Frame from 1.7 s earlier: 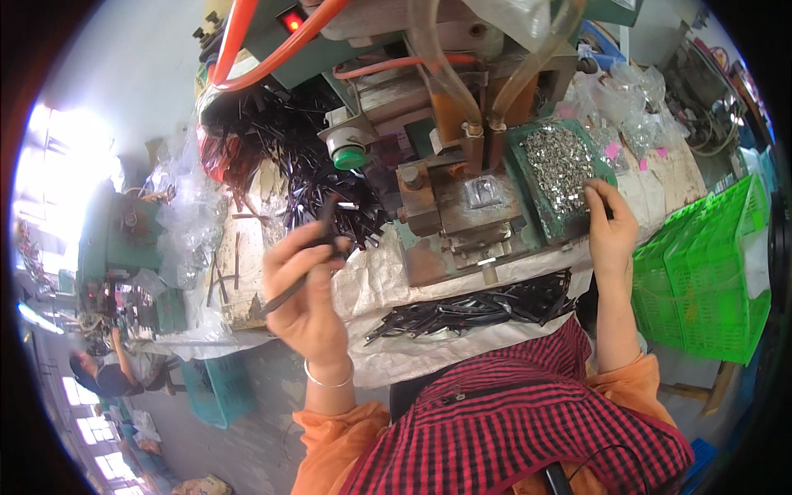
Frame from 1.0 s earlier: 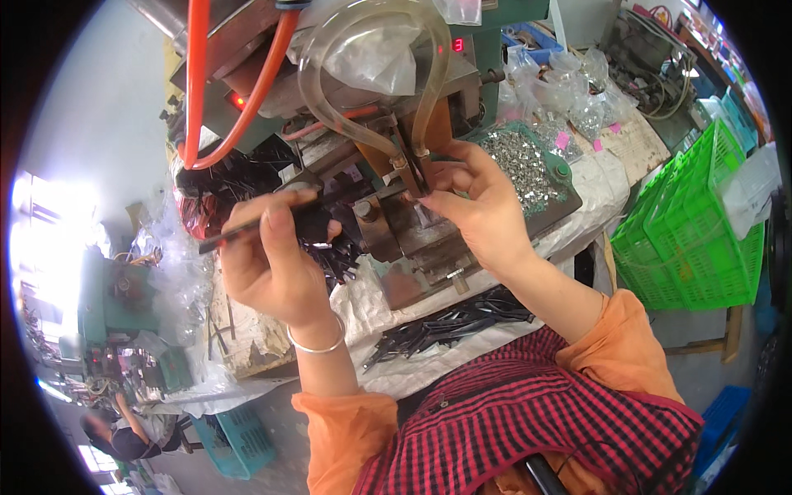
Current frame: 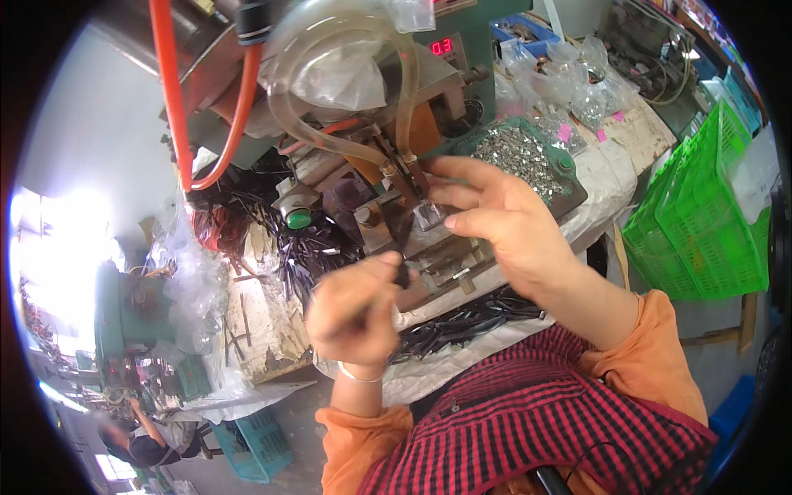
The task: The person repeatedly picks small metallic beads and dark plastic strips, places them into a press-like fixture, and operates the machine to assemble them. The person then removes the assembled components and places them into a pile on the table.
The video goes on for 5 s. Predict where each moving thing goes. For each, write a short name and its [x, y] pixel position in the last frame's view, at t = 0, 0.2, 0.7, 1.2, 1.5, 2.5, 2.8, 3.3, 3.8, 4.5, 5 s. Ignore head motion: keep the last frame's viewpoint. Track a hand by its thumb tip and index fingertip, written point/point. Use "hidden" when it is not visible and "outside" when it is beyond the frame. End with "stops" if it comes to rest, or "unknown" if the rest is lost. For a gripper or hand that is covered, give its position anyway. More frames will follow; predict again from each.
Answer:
dark plastic strip: [386, 278] [452, 250] [444, 248] [459, 258] [459, 258] [459, 258] hidden hidden hidden hidden hidden
dark mottled plastic strip: hidden hidden hidden hidden hidden [290, 267] [377, 288] [450, 253] [454, 264] stops
dark plastic strip: hidden hidden hidden hidden hidden hidden hidden hidden hidden [320, 281] [274, 277]
left hand: [389, 276]/[383, 273] [475, 280]/[472, 269] [472, 275]/[466, 266] [262, 341]/[256, 334] [306, 285]/[301, 289] [290, 262]/[283, 252] [408, 258]/[402, 258] [472, 258]/[466, 259] [288, 301]/[282, 295] [333, 287]/[321, 289] [289, 276]/[280, 262]
right hand: [449, 215]/[424, 168] [493, 172]/[486, 154] [510, 182]/[507, 174] [544, 149]/[542, 138] [527, 158]/[521, 146] [431, 198]/[424, 162] [466, 203]/[456, 162] [530, 159]/[533, 153] [549, 158]/[546, 150] [514, 197]/[503, 183] [440, 192]/[441, 149]

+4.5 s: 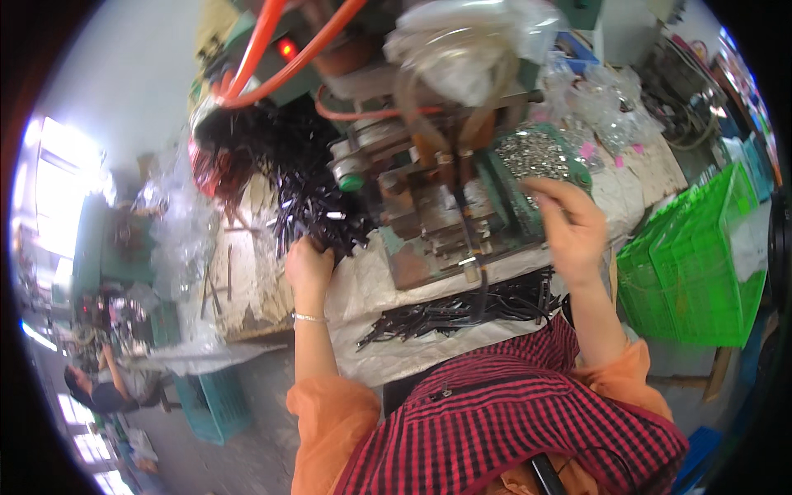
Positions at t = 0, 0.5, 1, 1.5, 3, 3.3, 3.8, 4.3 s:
dark plastic strip: [316, 244] [283, 227] [469, 253] [472, 249] [472, 254] hidden hidden hidden
dark plastic strip: hidden hidden hidden hidden [309, 230] [312, 198] [327, 192] [304, 220]
left hand: [329, 252]/[316, 252] [300, 228]/[293, 212] [462, 243]/[478, 231] [458, 250]/[472, 237] [306, 222]/[311, 218] [333, 181]/[328, 171] [346, 177]/[340, 167] [301, 210]/[302, 205]
right hand: [536, 198]/[529, 182] [470, 176]/[479, 135] [510, 174]/[510, 150] [506, 157]/[508, 144] [465, 185]/[467, 170] [454, 190]/[456, 185] [538, 176]/[545, 169] [554, 172]/[556, 169]

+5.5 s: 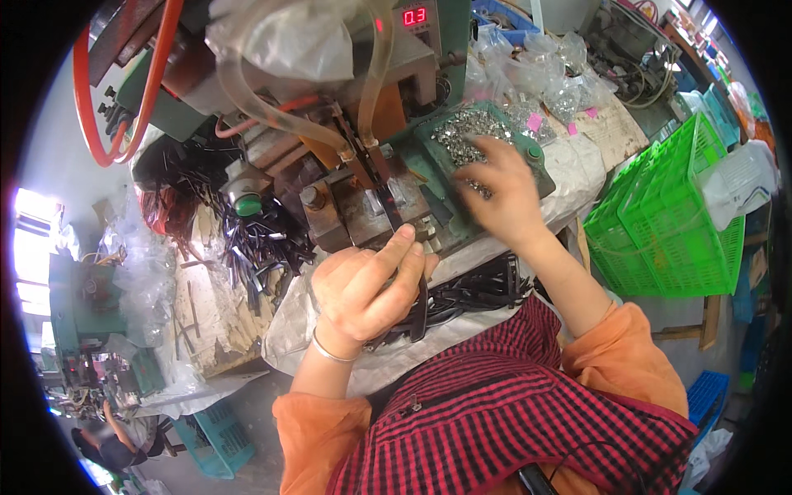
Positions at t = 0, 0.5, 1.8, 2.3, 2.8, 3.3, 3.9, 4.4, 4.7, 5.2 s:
dark mottled plastic strip: hidden hidden [248, 246] [407, 245] [407, 241] [409, 252] [409, 252] [409, 252] hidden hidden
dark plastic strip: hidden hidden hidden hidden hidden hidden [238, 264] [187, 272] [211, 235] [199, 216]
left hand: [423, 257]/[419, 250] [313, 256]/[287, 238] [241, 231]/[230, 219] [424, 272]/[420, 264] [429, 287]/[426, 265] [219, 255]/[211, 260] [261, 270]/[257, 272] [218, 242]/[229, 234] [242, 215]/[228, 204] [225, 198]/[223, 187]
right hand: [469, 185]/[466, 173] [478, 165]/[477, 162] [396, 176]/[405, 128] [491, 169]/[494, 154] [501, 147]/[499, 139] [481, 150]/[475, 140] [467, 177]/[458, 161] [396, 179]/[399, 140] [392, 161]/[391, 130] [381, 184]/[380, 145]

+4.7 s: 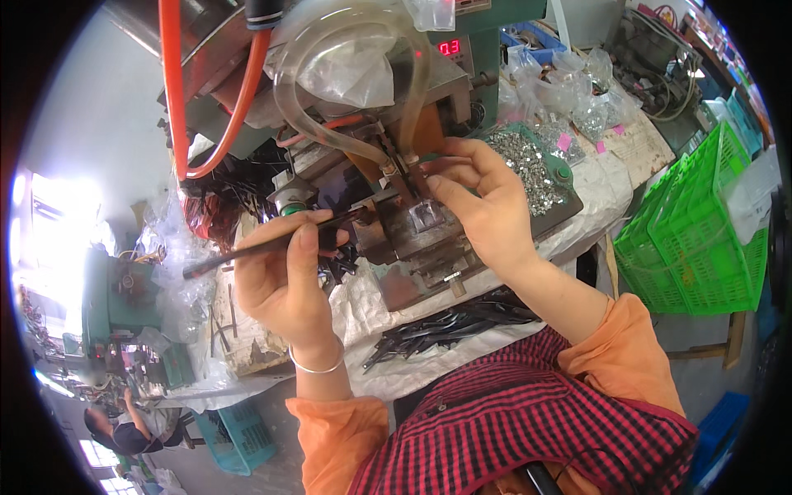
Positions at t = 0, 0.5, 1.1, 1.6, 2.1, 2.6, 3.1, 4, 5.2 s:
dark plastic strip: [275, 243] [266, 226] [260, 254] [271, 231] [431, 257] [448, 255] [449, 268] [449, 268] hidden
dark plastic strip: hidden hidden hidden hidden hidden hidden hidden [299, 266] [296, 225]
left hand: [302, 226]/[288, 216] [288, 211]/[285, 201] [258, 256]/[271, 240] [283, 211]/[286, 197] [430, 267]/[435, 265] [456, 261]/[460, 254] [342, 337]/[339, 330] [316, 271]/[312, 250] [269, 226]/[288, 207]
right hand: [434, 182]/[432, 153] [424, 203]/[422, 166] [451, 197]/[453, 186] [423, 204]/[431, 176] [523, 215]/[523, 185] [519, 177]/[523, 169] [529, 174]/[527, 162] [485, 191]/[476, 174] [424, 202]/[432, 163]

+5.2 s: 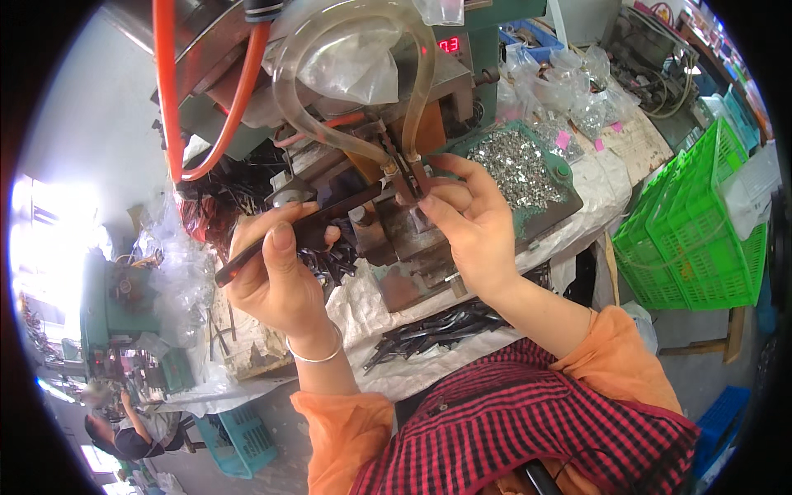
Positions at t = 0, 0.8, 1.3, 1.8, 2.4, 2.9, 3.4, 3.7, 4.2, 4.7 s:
dark plastic strip: [297, 226] [448, 257] [457, 260] [457, 260] [457, 260] hidden hidden hidden hidden hidden
dark plastic strip: hidden hidden hidden hidden [313, 288] [282, 226] [453, 255] [468, 249] [468, 258] [468, 258]
left hand: [270, 228]/[289, 208] [470, 277]/[468, 268] [422, 328]/[422, 312] [286, 278]/[280, 277] [304, 268]/[304, 259] [296, 225]/[296, 218] [461, 272]/[460, 266] [468, 272]/[462, 263] [252, 310]/[247, 305] [268, 285]/[265, 282]
right hand: [424, 202]/[432, 162] [518, 177]/[524, 168] [512, 173]/[516, 163] [512, 164]/[511, 155] [459, 180]/[459, 160] [429, 203]/[436, 165] [525, 179]/[528, 168] [523, 167]/[525, 161] [526, 158]/[525, 150] [580, 189]/[578, 178]

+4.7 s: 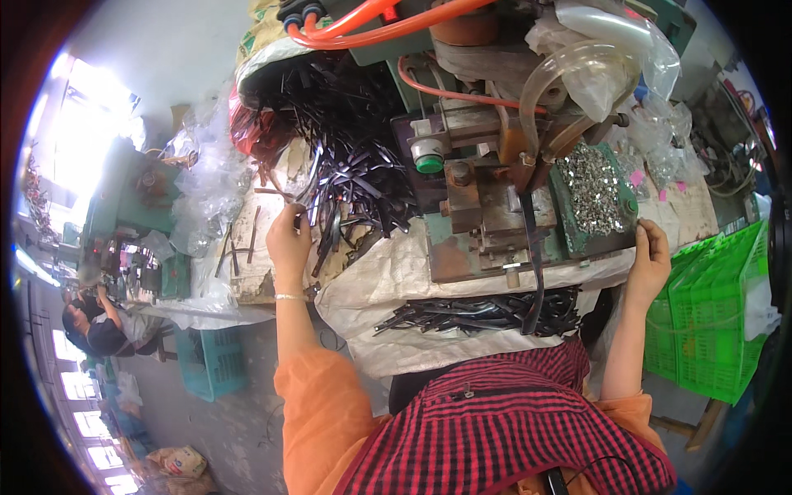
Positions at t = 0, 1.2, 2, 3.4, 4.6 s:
dark plastic strip: [301, 213] [531, 251] [539, 254] hidden hidden
dark mottled plastic strip: hidden hidden hidden [374, 148] [540, 254]
left hand: [304, 216]/[302, 211] [533, 267]/[536, 258] [383, 297]/[389, 285] [403, 146]/[396, 137] [440, 311]/[446, 295]
right hand: [639, 228]/[641, 217] [589, 203]/[596, 188] [611, 187]/[611, 177] [529, 184]/[540, 147] [621, 196]/[620, 184]

